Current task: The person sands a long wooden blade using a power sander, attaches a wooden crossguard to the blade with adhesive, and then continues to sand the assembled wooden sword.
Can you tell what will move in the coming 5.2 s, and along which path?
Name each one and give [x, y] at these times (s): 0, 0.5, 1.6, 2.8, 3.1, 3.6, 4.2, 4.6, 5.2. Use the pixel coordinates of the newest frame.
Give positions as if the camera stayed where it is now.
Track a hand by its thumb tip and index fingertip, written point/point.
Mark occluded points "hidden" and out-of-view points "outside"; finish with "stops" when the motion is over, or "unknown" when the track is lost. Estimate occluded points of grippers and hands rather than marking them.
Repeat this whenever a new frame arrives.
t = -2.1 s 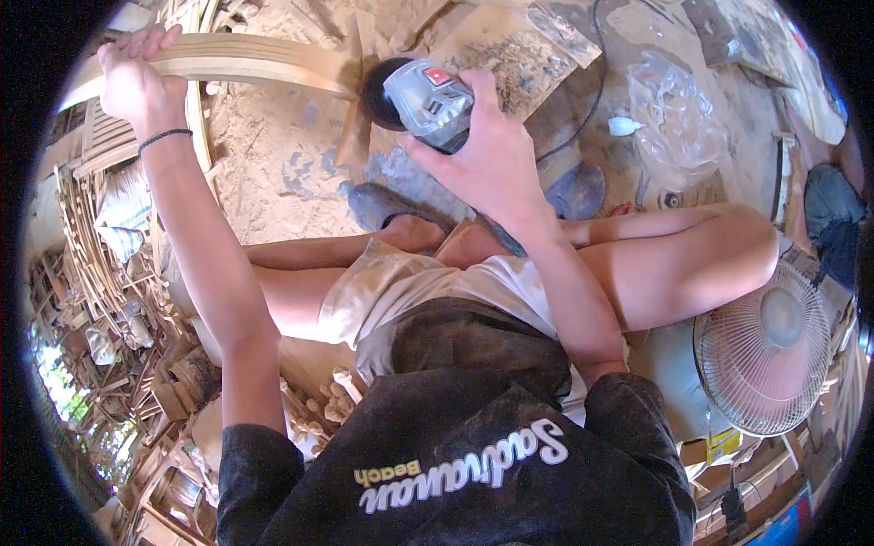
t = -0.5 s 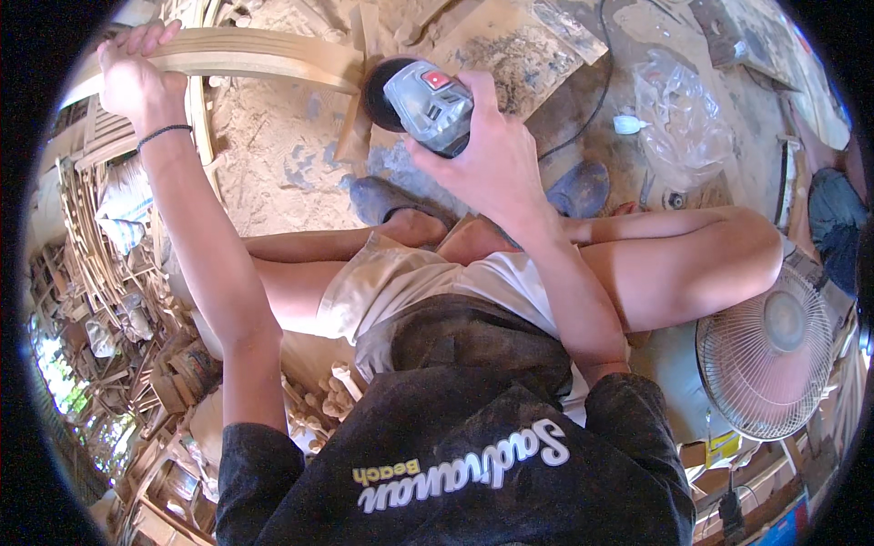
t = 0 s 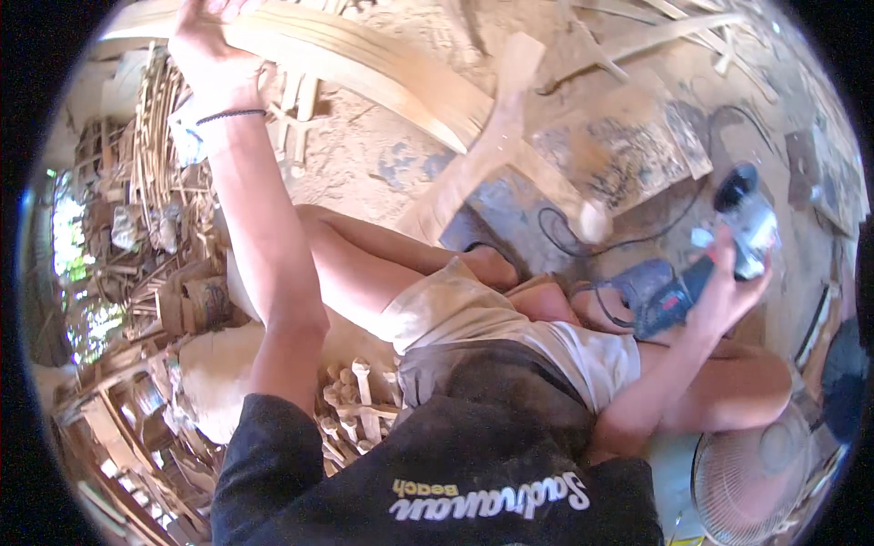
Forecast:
wooden sword: [348, 57] [350, 88] [643, 134] [643, 99] [605, 106] [580, 146] [593, 147] [589, 150] [572, 156]
corded power sander (angle grinder): [717, 259] [720, 275] [764, 303] [760, 304] [759, 305] [685, 211] [513, 172] [499, 177] [614, 139]
left hand: outside/[200, 8] [196, 2]/[200, 14] [654, 65]/[631, 42] [641, 199]/[643, 219] [611, 195]/[592, 205] [502, 213]/[500, 189] [503, 220]/[484, 200] [502, 220]/[486, 208] [496, 222]/[486, 199]
right hand: [721, 227]/[754, 233] [739, 239]/[751, 242] [795, 270]/[788, 266] [792, 278]/[792, 279] [790, 273]/[800, 273] [672, 192]/[716, 152] [510, 197]/[519, 142] [496, 200]/[501, 149] [604, 157]/[621, 115]

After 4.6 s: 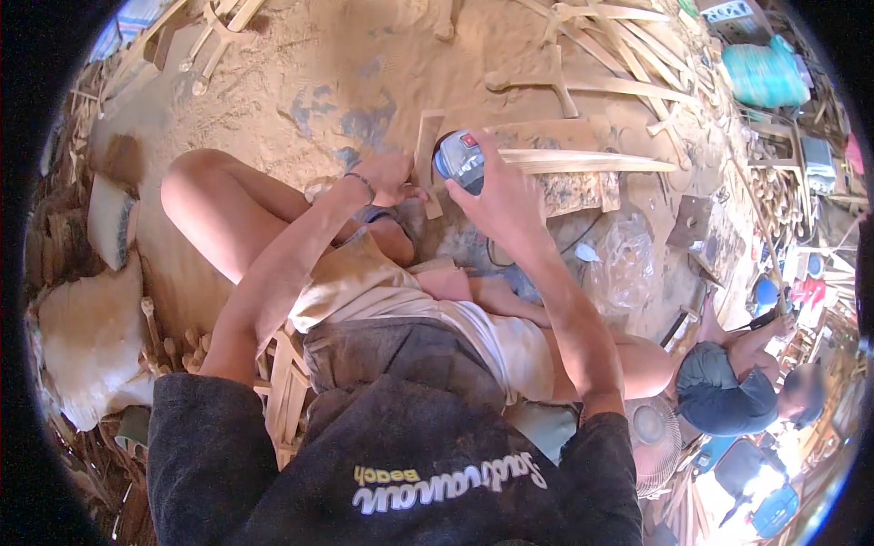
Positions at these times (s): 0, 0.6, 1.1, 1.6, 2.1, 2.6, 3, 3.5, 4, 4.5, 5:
wooden sword: [530, 160] [513, 160] [462, 156] [482, 158] [473, 161] [466, 157] [469, 155] [441, 159] [432, 147] [436, 151] [443, 148]
corded power sander (angle grinder): [464, 162] [567, 165] [522, 165] [401, 150] [553, 164] [627, 189] [463, 164] [626, 197] [575, 175] [637, 210] [649, 238]
left hand: [423, 197]/[406, 180] [417, 197]/[411, 171] [370, 190]/[365, 166] [373, 192]/[372, 171] [365, 194]/[363, 178] [347, 187]/[349, 173] [327, 192]/[327, 181] [321, 196]/[321, 187] [291, 183]/[294, 168] stops
right hand: [453, 184]/[475, 138] [554, 176]/[581, 148] [510, 179]/[542, 143] [393, 174]/[414, 131] [539, 175]/[565, 147] [607, 179]/[633, 162] [462, 188]/[479, 148] [608, 186]/[630, 168] [566, 188]/[592, 161] [624, 190]/[645, 177] [647, 201]/[661, 202]

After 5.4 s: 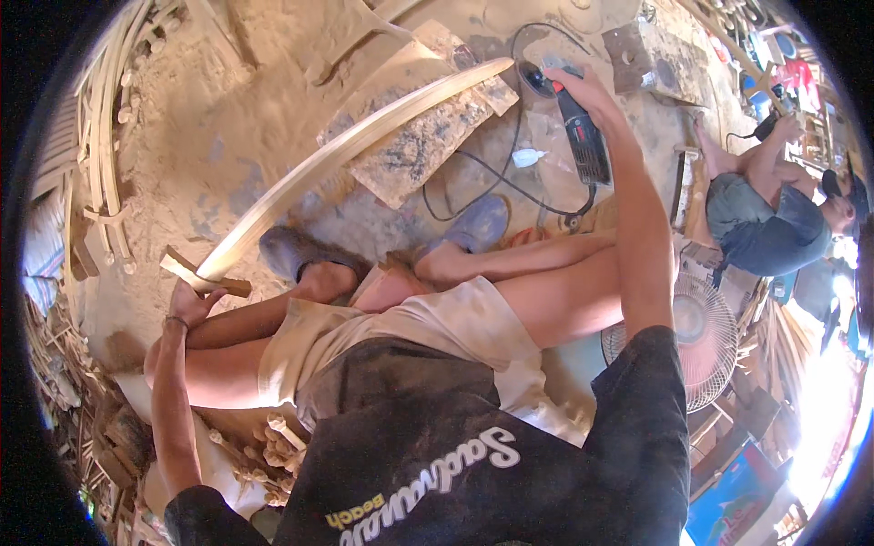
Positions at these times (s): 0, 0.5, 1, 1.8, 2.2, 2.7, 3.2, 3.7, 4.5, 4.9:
wooden sword: [321, 161] [305, 171] [312, 171] [310, 175] [321, 166] [324, 165] [318, 177] [323, 173] [329, 171] [289, 184]
corded power sander (angle grinder): [574, 109] [404, 132] [243, 263] [297, 219] [386, 143] [517, 88] [384, 165] [529, 90] [577, 94] [569, 96]
left hand: [223, 296]/[216, 281] [215, 235]/[215, 249] [227, 249]/[221, 237] [226, 243]/[223, 239] [226, 246]/[223, 238] [224, 240]/[225, 257] [207, 275]/[202, 258] [203, 260]/[211, 284] [198, 258]/[206, 279] [191, 236]/[219, 259]
right hand: [543, 71]/[552, 78] [395, 151]/[411, 85] [262, 288]/[231, 236] [311, 241]/[288, 190] [386, 169]/[386, 112] [491, 86]/[512, 49] [386, 194]/[389, 136] [512, 100]/[529, 66] [557, 74]/[583, 59] [551, 77]/[592, 59]

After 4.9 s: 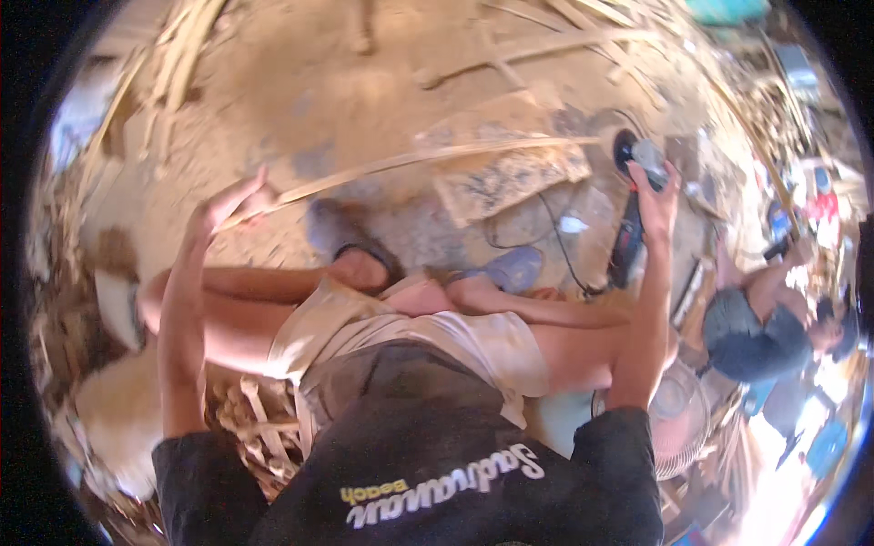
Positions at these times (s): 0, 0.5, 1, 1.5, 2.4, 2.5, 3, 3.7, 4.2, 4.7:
wooden sword: [376, 165] [433, 163] [424, 169] [395, 182] [393, 166] [379, 170] [397, 171] [386, 172] [394, 168] [396, 168]
corded power sander (angle grinder): [639, 191] [383, 184] [333, 200] [416, 174] [508, 155] [425, 168] [526, 159] [569, 154] [604, 171] [630, 198]
left hand: [263, 165]/[276, 201] [318, 236]/[320, 223] [322, 234]/[324, 222] [318, 237]/[318, 225] [287, 221]/[287, 212] [281, 223]/[280, 217] [279, 236]/[272, 232] [265, 240]/[263, 234] stops
right hand: [633, 171]/[666, 167] [379, 210]/[396, 148] [332, 228]/[341, 172] [409, 199]/[426, 147] [488, 171]/[517, 130] [423, 193]/[448, 144] [515, 178]/[543, 144] [559, 167]/[586, 144] [583, 160]/[608, 141] [617, 163]/[621, 174]

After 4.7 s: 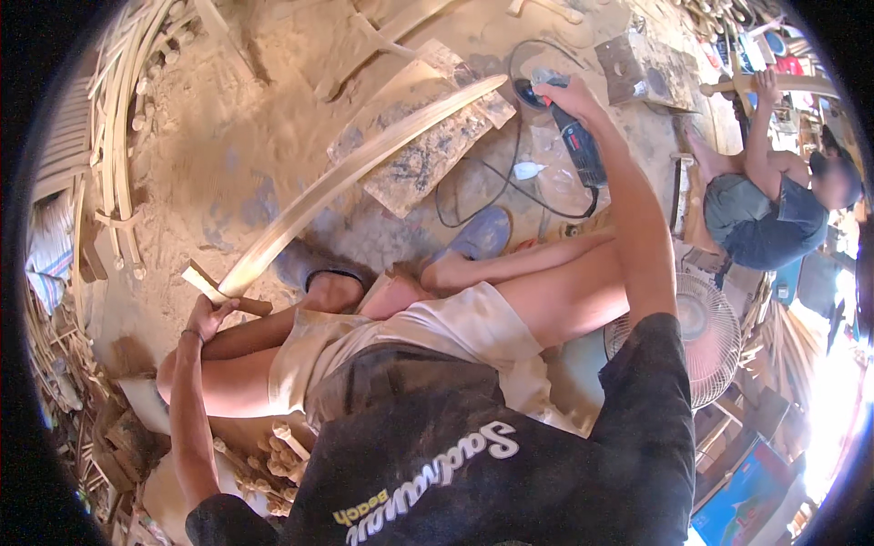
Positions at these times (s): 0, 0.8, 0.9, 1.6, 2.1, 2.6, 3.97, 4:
wooden sword: [330, 184] [333, 180] [351, 172] [343, 178] [346, 181] [339, 178] [331, 193] [315, 194]
corded power sander (angle grinder): [567, 120] [341, 195] [305, 228] [288, 245] [415, 147] [546, 99] [566, 123] [555, 118]
left hand: [238, 300]/[236, 296] [250, 258]/[245, 235] [257, 259]/[252, 240] [255, 256]/[255, 246] [253, 266]/[253, 236] [251, 255]/[244, 251] [212, 270]/[211, 270] [211, 271]/[209, 271]
right hand: [538, 90]/[549, 100] [350, 219]/[344, 157] [319, 251]/[304, 194] [303, 267]/[290, 215] [416, 170]/[421, 122] [516, 87]/[541, 61] [543, 112]/[566, 93] [543, 111]/[567, 94]

